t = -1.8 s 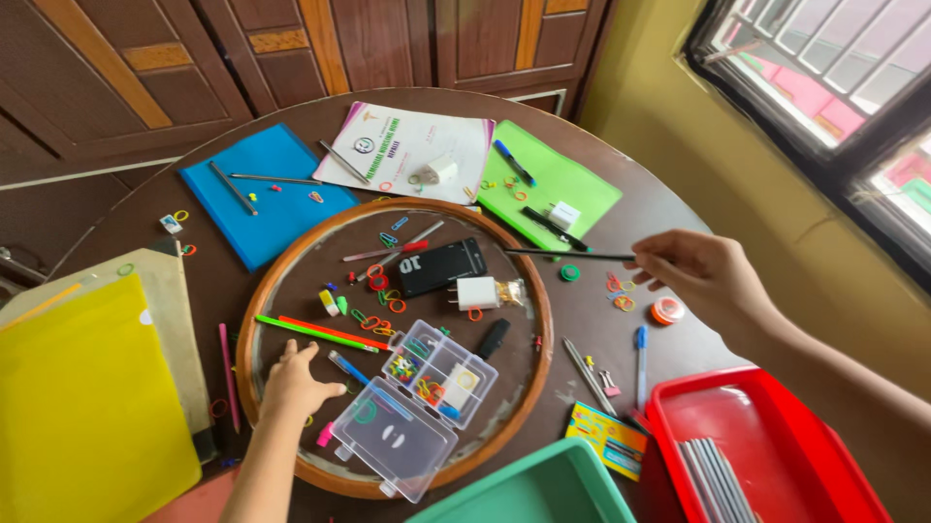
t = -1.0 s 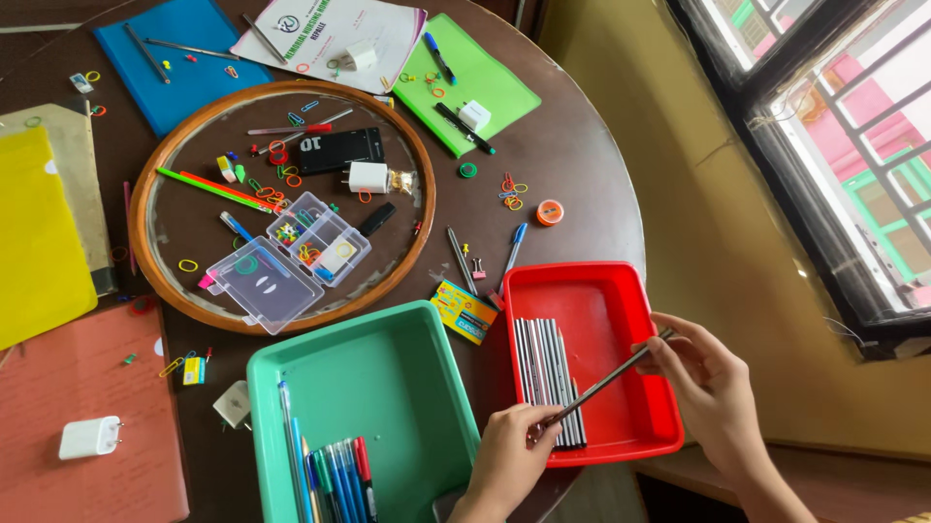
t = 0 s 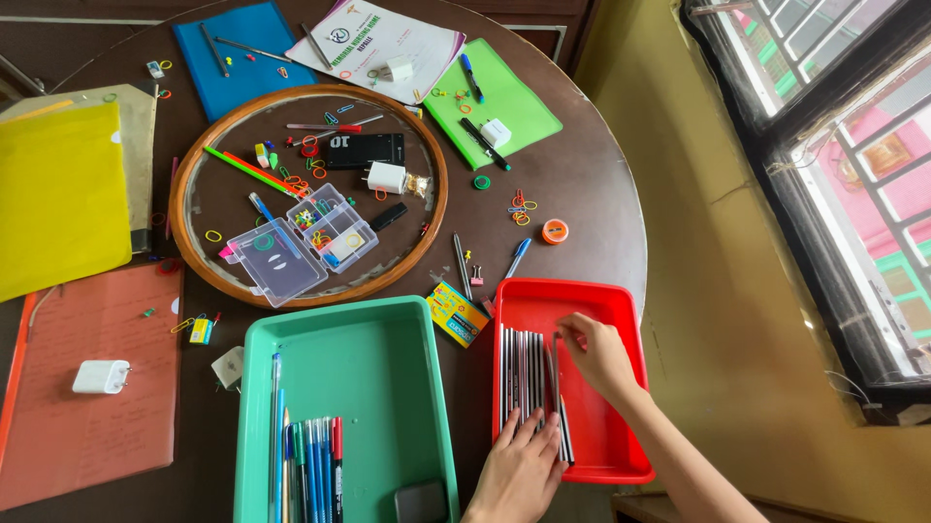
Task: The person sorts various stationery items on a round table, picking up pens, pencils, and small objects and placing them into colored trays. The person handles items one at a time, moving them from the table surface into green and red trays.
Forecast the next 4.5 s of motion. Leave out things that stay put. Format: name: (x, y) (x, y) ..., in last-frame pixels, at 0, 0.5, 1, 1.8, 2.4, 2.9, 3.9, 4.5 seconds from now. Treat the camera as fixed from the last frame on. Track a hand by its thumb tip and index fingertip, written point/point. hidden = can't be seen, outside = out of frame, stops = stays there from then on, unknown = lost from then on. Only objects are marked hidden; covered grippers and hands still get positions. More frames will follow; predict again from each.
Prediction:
black rectangular case: (364, 150) (364, 150) (364, 150) (364, 150) (364, 150) (297, 127) (570, 357) (563, 373)
left hand: (564, 466)/(554, 431) (560, 461)/(555, 433) (457, 381)/(448, 355) (348, 297)/(348, 299) (358, 305)/(362, 296) (348, 296)/(352, 289) (497, 462)/(486, 395) (499, 459)/(477, 402)
right hand: (563, 332)/(560, 320) (563, 408)/(568, 391) (492, 295)/(497, 289) (363, 162)/(366, 141) (368, 183)/(354, 138) (297, 155)/(292, 97) (551, 353)/(602, 336) (547, 375)/(577, 334)

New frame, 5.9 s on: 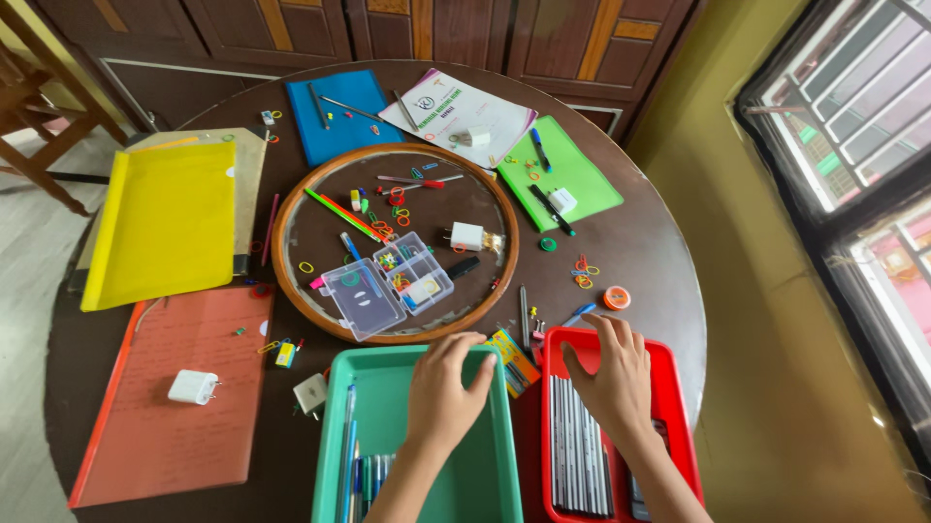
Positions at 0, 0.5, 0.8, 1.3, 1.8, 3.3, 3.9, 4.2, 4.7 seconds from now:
silver-black striped pencil: (428, 183) (428, 183) (428, 183) (428, 183) (407, 189) (572, 235) (656, 410) (658, 397) (632, 391)
red-capped pen: (410, 182) (410, 182) (410, 182) (410, 182) (406, 188) (405, 226) stops
left hand: (490, 356)/(480, 339) (312, 265)/(307, 254) (325, 262)/(325, 232) (338, 254)/(346, 246) (339, 251)/(346, 245) (350, 249)/(352, 249) (604, 425)/(607, 407) (606, 503)/(595, 471) outside/(590, 481)
right hand: (566, 349)/(587, 315) (441, 229)/(448, 209) (423, 210)/(420, 189) (424, 192)/(407, 160) (418, 186)/(414, 180) (567, 248)/(557, 224) (688, 404)/(681, 404) (689, 388)/(688, 369) (643, 374)/(656, 341)

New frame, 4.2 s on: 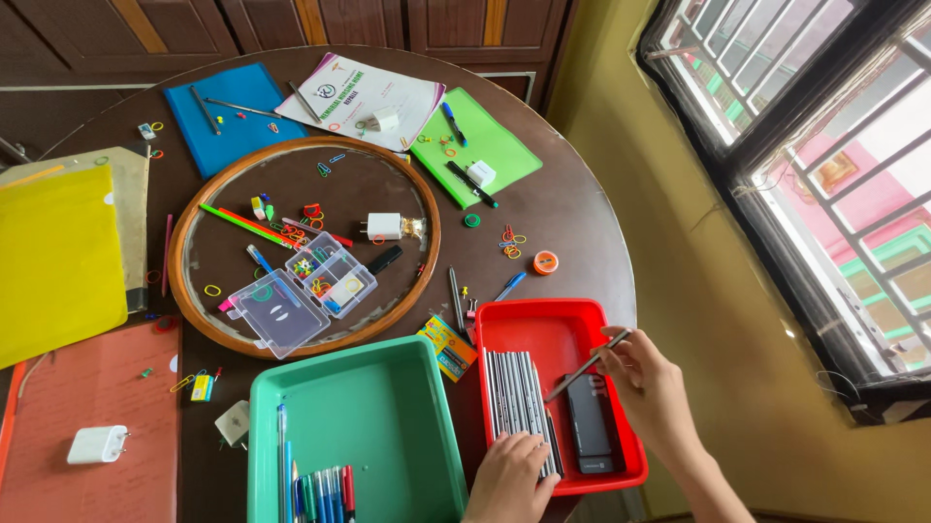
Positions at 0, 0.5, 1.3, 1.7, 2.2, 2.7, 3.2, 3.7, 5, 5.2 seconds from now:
silver-black striped pencil: (586, 366) (565, 364) (555, 402) hidden hidden hidden hidden hidden hidden hidden
left hand: (556, 478)/(544, 448) (574, 494)/(546, 456) (577, 481)/(554, 449) (583, 472)/(552, 441) (367, 384)/(363, 365) (135, 359)/(138, 341) (133, 309)/(120, 292) (140, 252)/(133, 233) (205, 214)/(212, 212) (206, 212)/(207, 213)
right hand: (609, 354)/(608, 335) (570, 346)/(578, 310) (566, 372)/(548, 347) (563, 378)/(546, 348) (453, 350)/(448, 332) (314, 356)/(313, 337) (282, 281)/(279, 266) (235, 218)/(235, 207) (308, 121)/(310, 111) (291, 109)/(303, 101)

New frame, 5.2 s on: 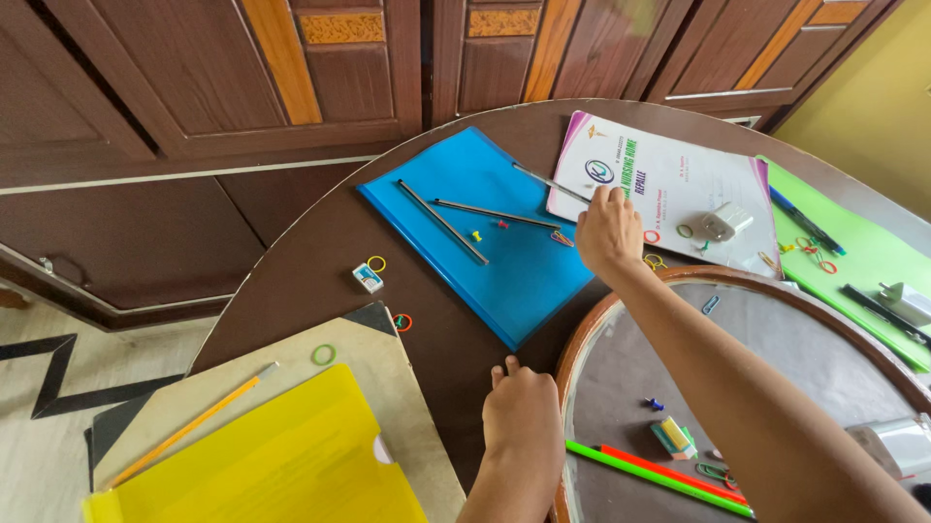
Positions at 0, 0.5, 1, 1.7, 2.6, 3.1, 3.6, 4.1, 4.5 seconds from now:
silver-black striped pencil: (556, 186) (520, 184) (853, 307) outside outside outside outside outside outside
silver-black striped pencil: (498, 214) (516, 198) (838, 338) outside outside outside outside outside outside
left hand: (532, 416)/(533, 416) (525, 419)/(529, 400) (516, 411)/(526, 387) outside outside outside outside outside outside
right hand: (583, 213)/(600, 200) (556, 216)/(567, 220) (868, 391)/(846, 405) outside outside outside outside outside outside

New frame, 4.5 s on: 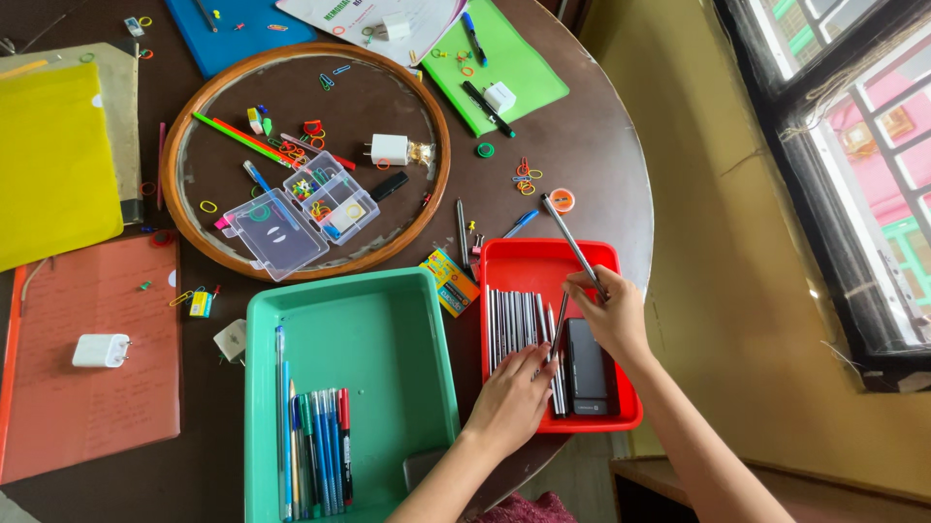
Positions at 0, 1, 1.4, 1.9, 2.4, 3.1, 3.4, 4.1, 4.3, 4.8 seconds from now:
silver-black striped pencil: (573, 247) (599, 288) (574, 296) (559, 353) (558, 359) hidden hidden hidden hidden hidden
silver-black striped pencil: (557, 334) (553, 355) (553, 355) (553, 355) hidden hidden hidden hidden hidden hidden
left hand: (547, 392)/(554, 361) (554, 394)/(543, 371) (553, 397)/(542, 374) (550, 400)/(541, 382) (549, 391)/(543, 367) (173, 273)/(177, 255) (6, 270)/(16, 256) outside (43, 136)/(36, 121) (148, 178)/(161, 164)
right hand: (567, 284)/(573, 279) (612, 281)/(608, 277) (583, 272)/(594, 240) (557, 289)/(554, 281) (549, 301)/(544, 281) (350, 278)/(347, 266) (248, 300)/(247, 284) (159, 189)/(158, 172) (168, 158)/(169, 142) (155, 88)/(155, 84)

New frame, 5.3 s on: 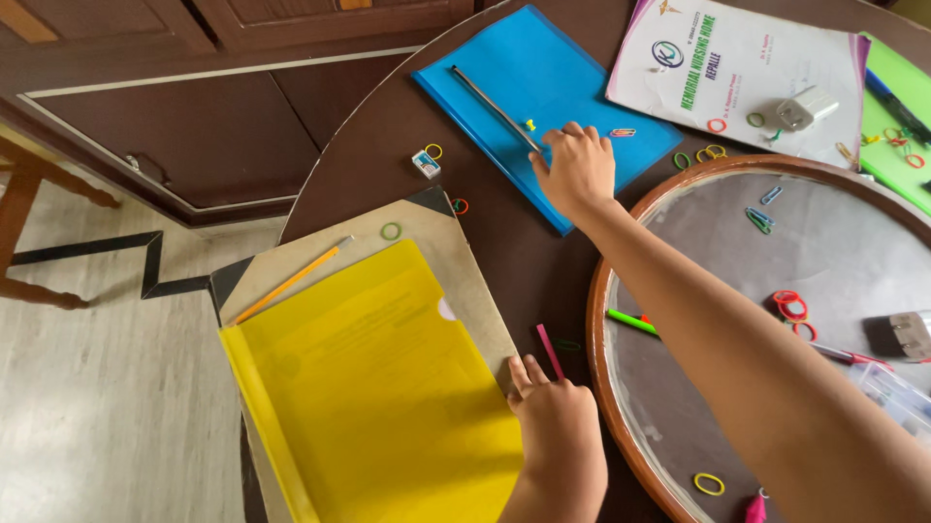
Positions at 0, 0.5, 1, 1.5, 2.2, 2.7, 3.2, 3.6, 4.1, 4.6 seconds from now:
silver-black striped pencil: (498, 110) (534, 122) (756, 276) outside outside outside outside outside outside outside
pink pencil: (554, 363) (554, 363) (567, 381) (665, 447) outside outside outside outside outside outside
left hand: (561, 409)/(560, 405) (564, 425)/(563, 409) (565, 396)/(569, 408) (674, 475)/(687, 472) outside outside outside outside outside outside
right hand: (536, 155)/(545, 145) (592, 167)/(601, 168) (843, 393)/(850, 379) outside outside outside outside outside outside outside

